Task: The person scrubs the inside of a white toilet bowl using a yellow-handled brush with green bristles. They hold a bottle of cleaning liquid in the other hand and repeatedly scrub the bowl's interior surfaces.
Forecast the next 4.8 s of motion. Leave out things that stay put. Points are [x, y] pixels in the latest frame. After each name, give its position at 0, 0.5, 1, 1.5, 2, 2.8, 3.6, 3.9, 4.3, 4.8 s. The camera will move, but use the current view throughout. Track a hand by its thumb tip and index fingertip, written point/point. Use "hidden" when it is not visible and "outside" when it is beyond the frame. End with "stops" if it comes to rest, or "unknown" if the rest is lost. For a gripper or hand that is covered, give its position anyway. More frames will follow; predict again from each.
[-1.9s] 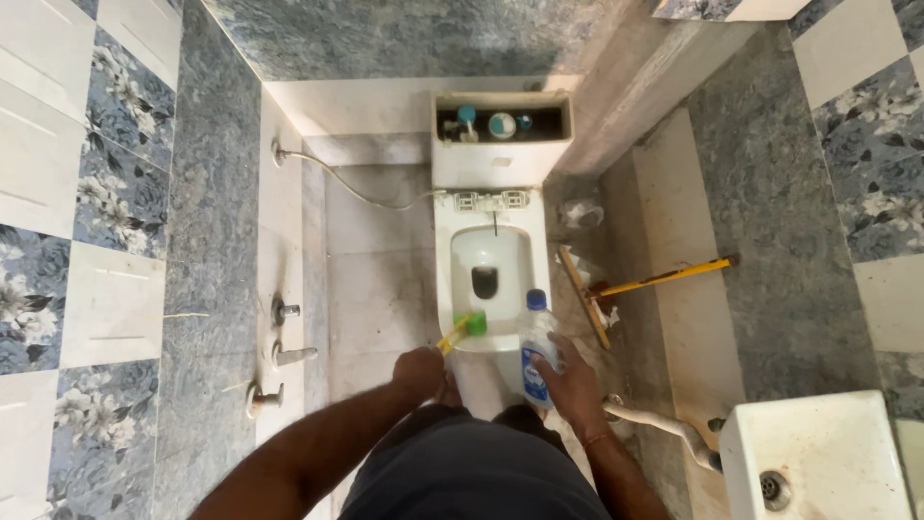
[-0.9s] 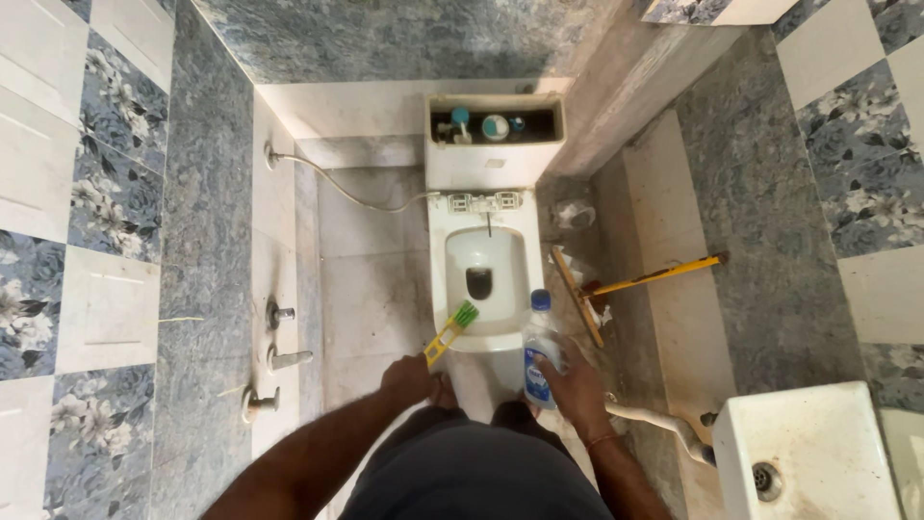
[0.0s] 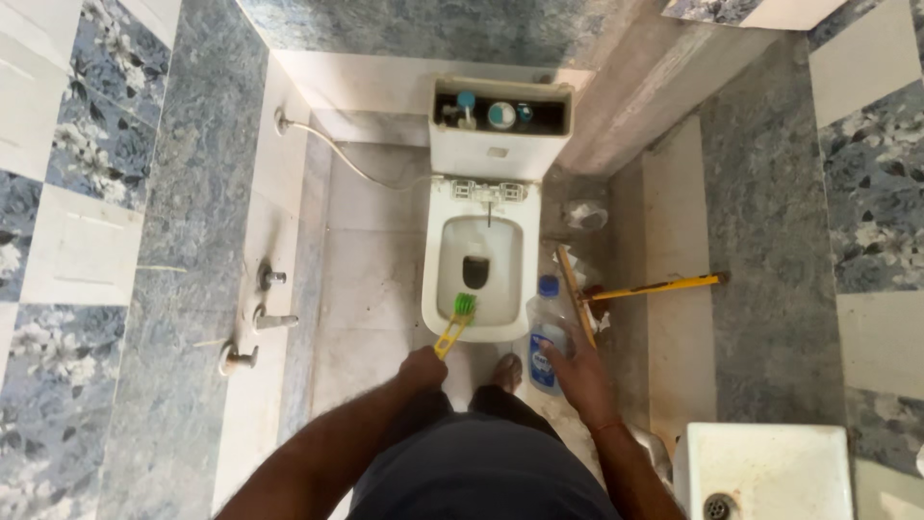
yellow toilet brush with green bristles: [452, 331] [481, 336] [487, 337] [484, 332] [475, 321] [488, 307] [496, 299] [490, 278] [481, 250] [465, 278]
clear cleaner bottle with blue cap and label: [546, 337] [575, 332] [579, 331] [583, 330] [584, 328] [578, 323] [585, 327] [585, 333] [584, 337] [574, 333]
left hand: [439, 364]/[432, 361] [468, 375]/[462, 373] [480, 375]/[472, 372] [473, 369]/[466, 368] [468, 357]/[465, 357] [471, 340]/[468, 339] [479, 334]/[476, 332] [481, 313]/[476, 305] [470, 269]/[463, 278] [467, 306]/[465, 307]
right hand: [545, 346]/[559, 322] [575, 339]/[584, 316] [579, 340]/[586, 317] [583, 340]/[593, 317] [585, 338]/[594, 317] [579, 332]/[589, 312] [584, 333]/[593, 315] [584, 340]/[594, 321] [584, 344]/[593, 329] [574, 338]/[581, 322]

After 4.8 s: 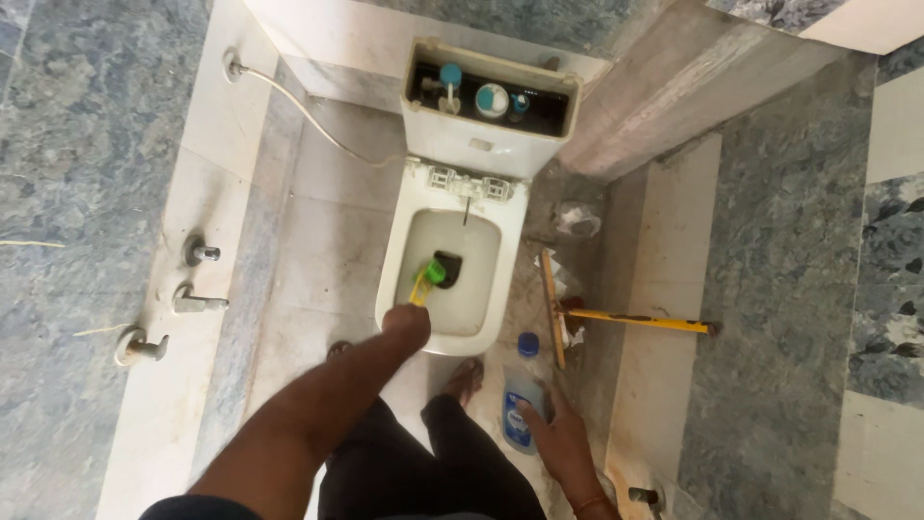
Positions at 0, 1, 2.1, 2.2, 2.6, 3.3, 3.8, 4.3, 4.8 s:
yellow toilet brush with green bristles: [422, 290] [450, 327] [420, 351] [416, 342] [439, 359] [459, 351] [460, 331] [499, 345] [500, 378]
clear cleaner bottle with blue cap and label: [524, 394] [530, 415] [508, 379] [507, 375] [506, 381] [473, 383] [472, 389] [434, 384] [418, 386]
left hand: [418, 324]/[416, 324] [434, 366]/[429, 357] [417, 382]/[422, 367] [419, 376]/[426, 367] [449, 393]/[458, 412] [460, 428]/[462, 421] [453, 442]/[449, 399] [420, 439]/[421, 405] [415, 447]/[406, 402]
right hand: [522, 403]/[536, 380] [528, 423]/[545, 398] [505, 392]/[521, 360] [503, 390]/[521, 358] [501, 395]/[518, 359] [490, 391]/[489, 370] [455, 382]/[435, 388] [516, 394]/[520, 396] [521, 414]/[526, 392]

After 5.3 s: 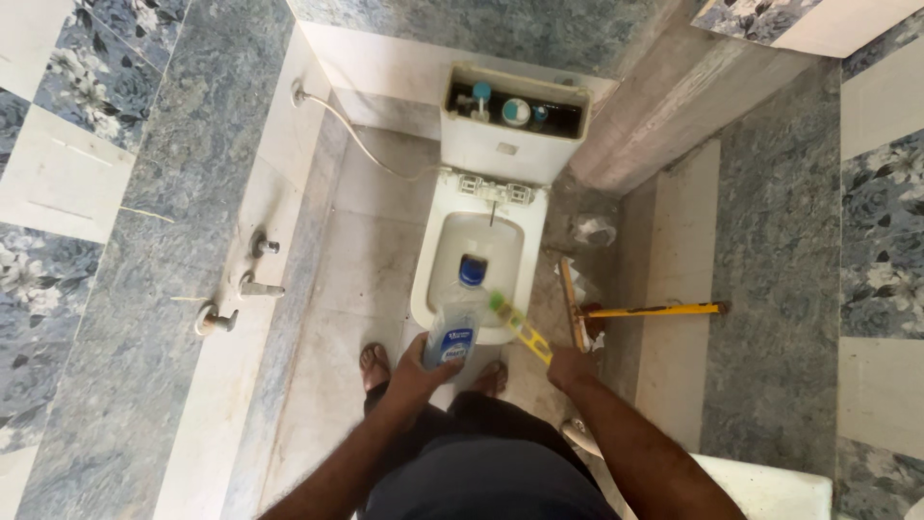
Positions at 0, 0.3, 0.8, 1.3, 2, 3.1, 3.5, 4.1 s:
yellow toilet brush with green bristles: [527, 332] [525, 336] [520, 328] [506, 309] [467, 295] [480, 332] [485, 339] [471, 334]
clear cleaner bottle with blue cap and label: [458, 319] [454, 317] [438, 314] [420, 312] [399, 286] [388, 284] [384, 281] [385, 273]
left hand: [461, 362]/[448, 339] [458, 363]/[444, 347] [449, 357]/[431, 337] [430, 340]/[417, 323] [399, 314]/[394, 299] [372, 319]/[371, 291] [363, 317]/[365, 284] [365, 304]/[368, 273]
right hand: [555, 367]/[549, 345] [550, 372]/[553, 358] [539, 366]/[537, 353] [506, 338]/[511, 335] [478, 325]/[480, 326] [487, 367]/[490, 373] [491, 374]/[493, 376] [486, 378]/[487, 378]

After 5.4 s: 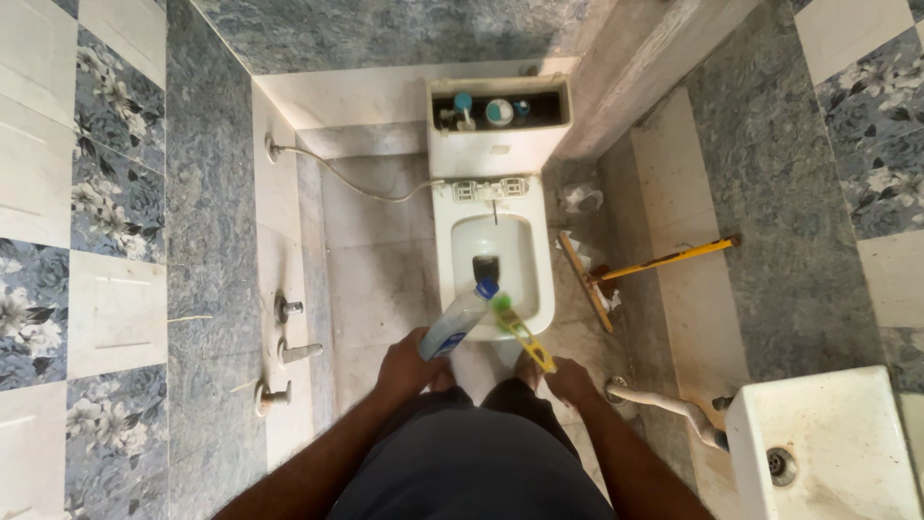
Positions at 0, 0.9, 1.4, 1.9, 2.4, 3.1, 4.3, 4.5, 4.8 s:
yellow toilet brush with green bristles: [524, 337] [508, 336] [481, 295] [472, 246] [471, 246] [479, 287] [546, 276] [545, 252] [553, 239]
clear cleaner bottle with blue cap and label: [458, 322] [446, 322] [442, 318] [432, 311] [429, 309] [434, 312] [501, 325] [514, 325] [526, 323]
left hand: [445, 360]/[431, 331] [432, 360]/[422, 338] [432, 350]/[423, 333] [423, 344]/[417, 327] [422, 341]/[413, 323] [433, 347]/[418, 326] [511, 362]/[479, 343] [526, 363]/[501, 344] [539, 358]/[511, 340]
right hand: [546, 372]/[550, 365] [520, 367]/[522, 365] [500, 341]/[500, 341] [480, 289]/[482, 292] [472, 281]/[475, 286] [496, 320]/[497, 317] [572, 287]/[575, 288] [568, 267]/[571, 271] [581, 261]/[582, 261]

